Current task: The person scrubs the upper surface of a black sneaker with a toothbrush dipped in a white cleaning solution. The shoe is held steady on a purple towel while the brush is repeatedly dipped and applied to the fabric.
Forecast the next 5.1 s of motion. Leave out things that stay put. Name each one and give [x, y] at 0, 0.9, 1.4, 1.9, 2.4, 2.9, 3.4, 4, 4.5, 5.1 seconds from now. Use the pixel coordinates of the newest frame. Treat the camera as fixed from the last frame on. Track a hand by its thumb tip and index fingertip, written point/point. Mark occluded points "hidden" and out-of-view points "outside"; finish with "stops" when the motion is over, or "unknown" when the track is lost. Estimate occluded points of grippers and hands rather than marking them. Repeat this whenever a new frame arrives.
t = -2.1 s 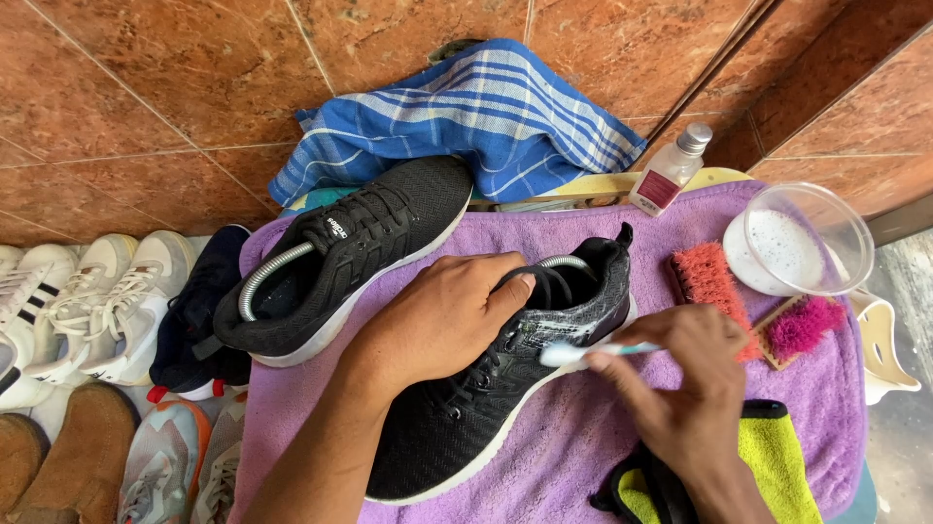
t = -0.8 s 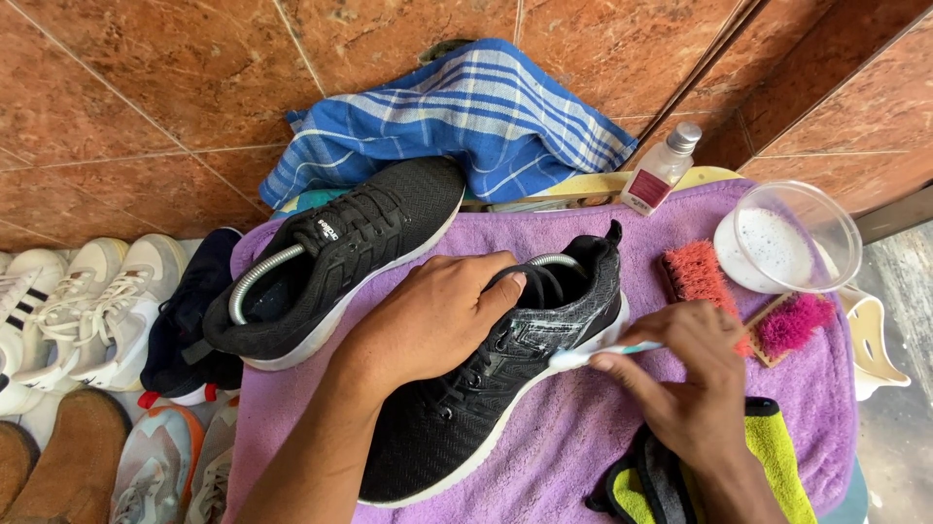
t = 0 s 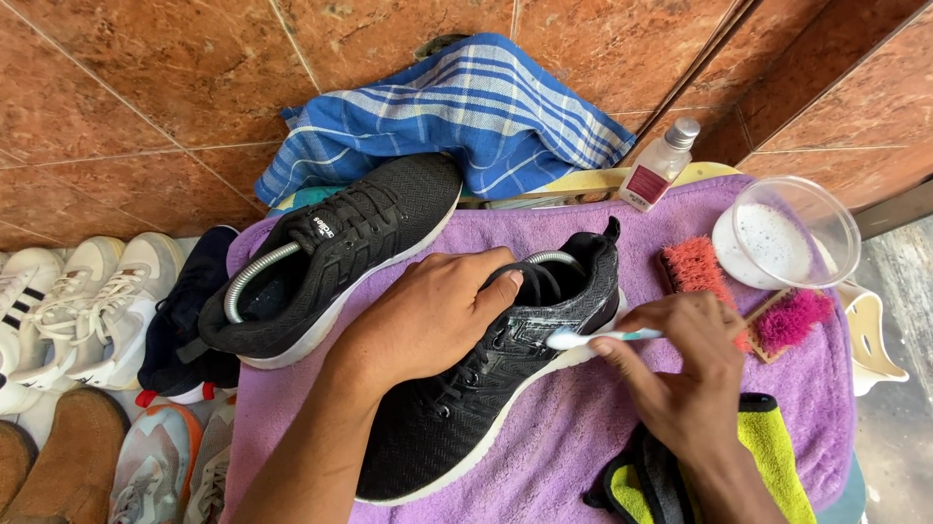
white and teal toothbrush: [627, 336] [639, 328] [662, 303] [688, 271] [667, 300] [650, 320] [663, 300] [677, 286] [684, 266] [678, 304]
left hand: [516, 277]/[495, 299] [517, 277]/[497, 295] [516, 277]/[500, 294] [518, 279]/[503, 292] [517, 278]/[506, 282] [518, 280]/[498, 283] [516, 278]/[497, 285] [516, 280]/[498, 286] [520, 281]/[501, 288] [522, 290]/[513, 299]
right hand: [592, 344]/[616, 335] [603, 333]/[625, 328] [627, 301]/[654, 302] [657, 263]/[686, 262] [635, 305]/[657, 298] [617, 328]/[638, 321] [629, 307]/[652, 297] [643, 287]/[665, 282] [649, 261]/[679, 258] [639, 306]/[680, 300]

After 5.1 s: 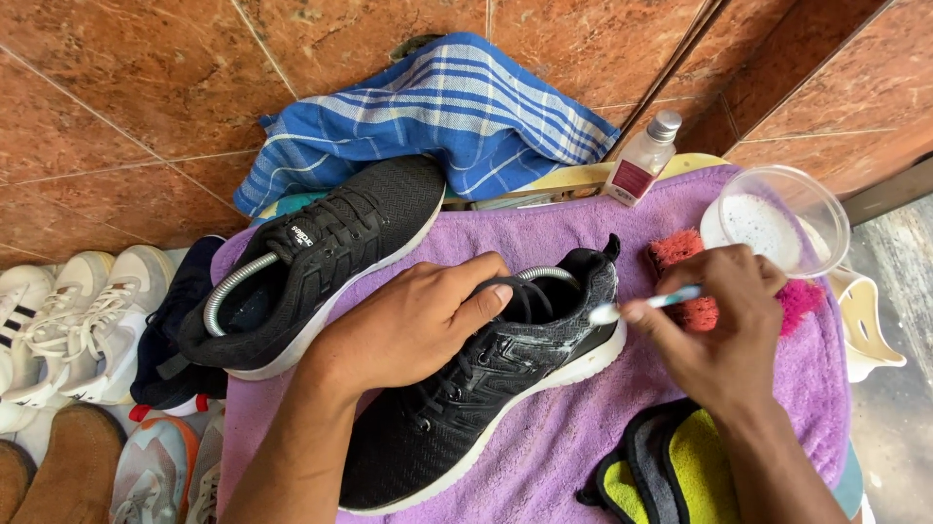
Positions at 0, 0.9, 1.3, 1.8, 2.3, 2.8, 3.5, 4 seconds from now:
black sneaker with white sole: [478, 378] [472, 374] [460, 358] [454, 361] [458, 358] [461, 349] [458, 356] [460, 367]
white and teal toothbrush: [665, 300] [671, 301] [662, 305] [658, 318] [615, 339] [617, 328] [670, 330] [652, 307]
left hand: [503, 293]/[497, 302] [493, 295]/[485, 298] [483, 279]/[482, 275] [482, 278]/[494, 298] [491, 275]/[434, 299] [467, 412]/[434, 268] [450, 400]/[480, 255] [508, 285]/[496, 317]
right hand: [626, 303]/[667, 296] [626, 302]/[674, 292] [620, 307]/[664, 301] [632, 329]/[659, 314] [554, 433]/[603, 278] [534, 410]/[584, 265] [677, 338]/[658, 316] [638, 301]/[633, 303]

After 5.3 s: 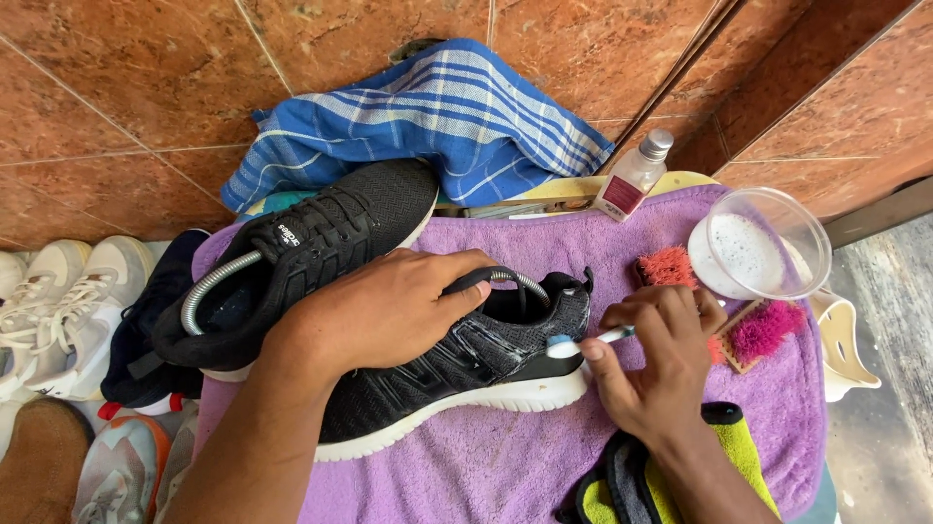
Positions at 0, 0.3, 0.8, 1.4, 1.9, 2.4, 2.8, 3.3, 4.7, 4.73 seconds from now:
black sneaker with white sole: [440, 364] [440, 365] [441, 364] [445, 363] [443, 363] [444, 363] [444, 363] [443, 363] [468, 349] [473, 342]
white and teal toothbrush: [620, 333] [627, 328] [607, 328] [643, 306] [629, 303] [642, 321] [645, 309] [602, 327] [663, 368] [659, 366]
left hand: [486, 290]/[498, 272] [492, 290]/[525, 263] [491, 288]/[521, 268] [491, 287]/[521, 266] [492, 290]/[521, 272] [492, 290]/[519, 272] [493, 288]/[520, 272] [480, 288]/[473, 225] [381, 257]/[406, 232] [386, 246]/[413, 226]
right hand: [589, 341]/[607, 330] [593, 340]/[619, 327] [558, 343]/[599, 328] [601, 313]/[636, 306] [578, 308]/[619, 304] [591, 335]/[633, 324] [598, 312]/[644, 308] [564, 384]/[561, 282] [697, 377]/[634, 341] [689, 371]/[629, 343]

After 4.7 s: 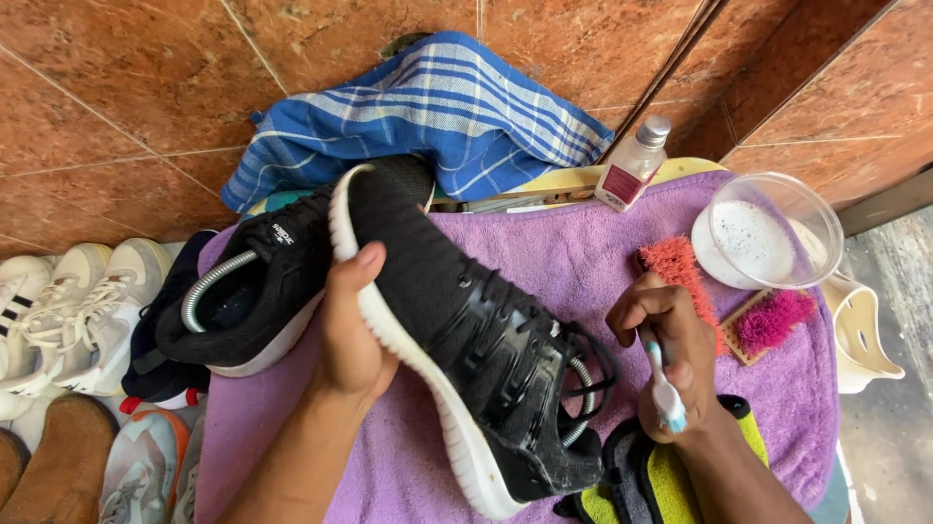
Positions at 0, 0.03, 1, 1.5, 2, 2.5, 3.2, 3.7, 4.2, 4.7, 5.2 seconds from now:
black sneaker with white sole: [464, 344] [469, 336] [502, 328] [487, 324] stops
white and teal toothbrush: [655, 361] [652, 359] [609, 350] [668, 329] [615, 414] [629, 387] [591, 365] [604, 341] [599, 355] [595, 371] [612, 351]
left hand: [374, 255]/[401, 229] [379, 244]/[407, 223] [458, 283]/[454, 216] [433, 276]/[430, 270] [427, 275]/[424, 268] [428, 277]/[445, 251] [433, 274]/[440, 246] [430, 277]/[433, 229] [431, 277]/[433, 244] [431, 278]/[433, 265] [433, 280]/[438, 260]
right hand: [685, 371]/[628, 334] [679, 364]/[623, 335] [575, 387]/[612, 336] [669, 334]/[637, 294] [566, 379]/[570, 378] [612, 447]/[617, 366] [549, 393]/[589, 361] [565, 362]/[608, 335] [557, 379]/[597, 355] [557, 402]/[590, 365] [565, 362]/[609, 344]

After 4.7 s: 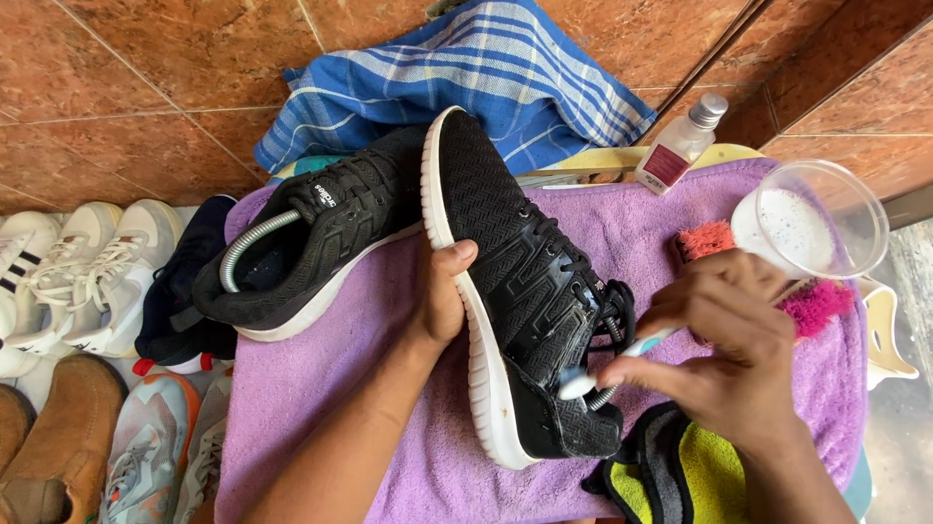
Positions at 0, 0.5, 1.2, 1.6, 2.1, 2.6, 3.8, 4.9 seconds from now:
white and teal toothbrush: [641, 348] [660, 329] [899, 230] [842, 257] [851, 292] [791, 325] [668, 321] [665, 354]
left hand: [465, 250]/[465, 238] [466, 252]/[470, 233] [465, 250]/[489, 210] [462, 250]/[480, 216] [461, 246]/[485, 228] [460, 244]/[465, 242] [474, 249]/[481, 224] [478, 250]/[487, 235]
right hand: [600, 377]/[635, 343] [610, 338]/[655, 322] [925, 250]/[927, 237] [848, 259]/[827, 246] [852, 309]/[853, 290] [792, 346]/[796, 312] [623, 333]/[699, 314] [609, 383]/[719, 348]

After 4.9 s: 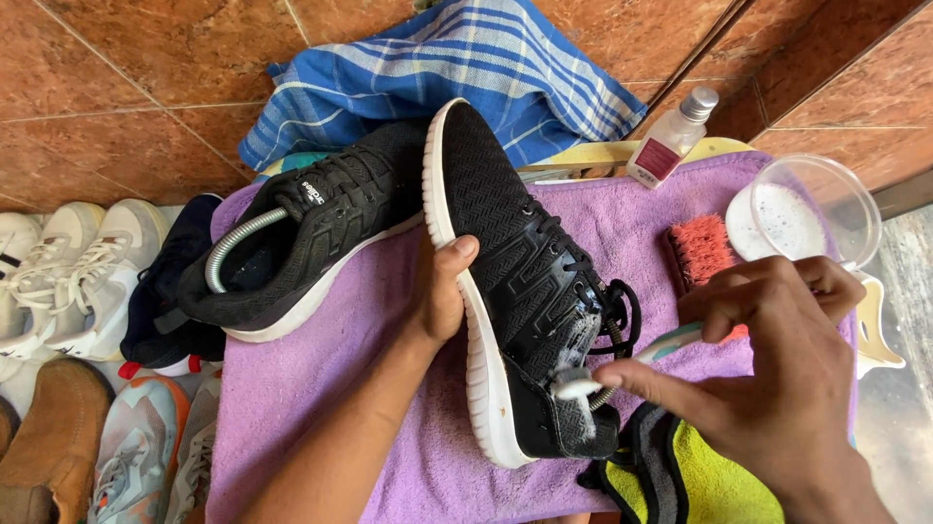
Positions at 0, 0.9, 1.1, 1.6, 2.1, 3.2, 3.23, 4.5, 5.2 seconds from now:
white and teal toothbrush: [659, 348] [669, 400] [646, 396] [634, 368] [638, 356] [654, 345] [642, 365] [674, 317] [652, 318]
left hand: [469, 245]/[479, 230] [467, 245]/[466, 227] [467, 246]/[465, 232] [469, 248]/[463, 245] [467, 248]/[455, 249] [472, 247]/[465, 248] [472, 247]/[461, 252] [476, 247]/[475, 210] [481, 251]/[480, 217]
right hand: [603, 377]/[713, 340] [618, 443]/[706, 395] [597, 445]/[672, 392] [589, 399]/[666, 358] [600, 385]/[668, 345] [604, 363]/[682, 348] [604, 367]/[680, 348] [611, 322]/[703, 320] [582, 344]/[674, 299]

